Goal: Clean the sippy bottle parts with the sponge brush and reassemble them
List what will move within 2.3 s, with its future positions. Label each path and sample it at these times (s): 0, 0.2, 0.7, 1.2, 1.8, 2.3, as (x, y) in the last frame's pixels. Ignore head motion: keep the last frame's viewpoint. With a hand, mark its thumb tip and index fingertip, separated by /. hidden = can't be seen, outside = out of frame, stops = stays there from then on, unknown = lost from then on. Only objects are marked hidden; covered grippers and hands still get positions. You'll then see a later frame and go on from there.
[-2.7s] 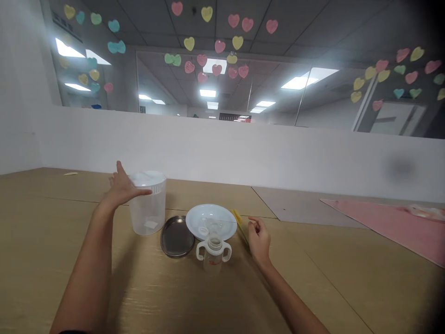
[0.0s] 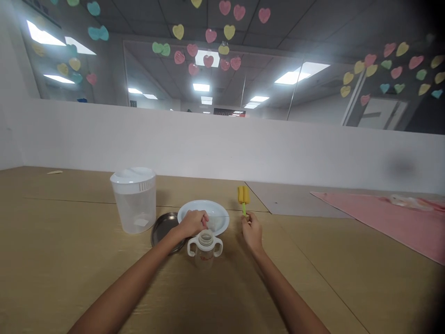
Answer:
yellow sponge brush with green handle: (243, 201) (242, 197) (209, 211) (210, 211) (207, 221) (207, 212)
small clear bottle nipple piece: hidden (200, 220) (192, 217) (192, 214) (184, 212) (175, 207)
left hand: (204, 227)/(208, 224) (204, 218)/(206, 218) (197, 217)/(200, 217) (192, 218)/(191, 218) (183, 216)/(188, 214) (179, 210)/(177, 211)
right hand: (244, 214)/(242, 212) (242, 213)/(242, 206) (224, 225)/(217, 215) (225, 225)/(218, 215) (230, 224)/(217, 219) (226, 222)/(220, 215)

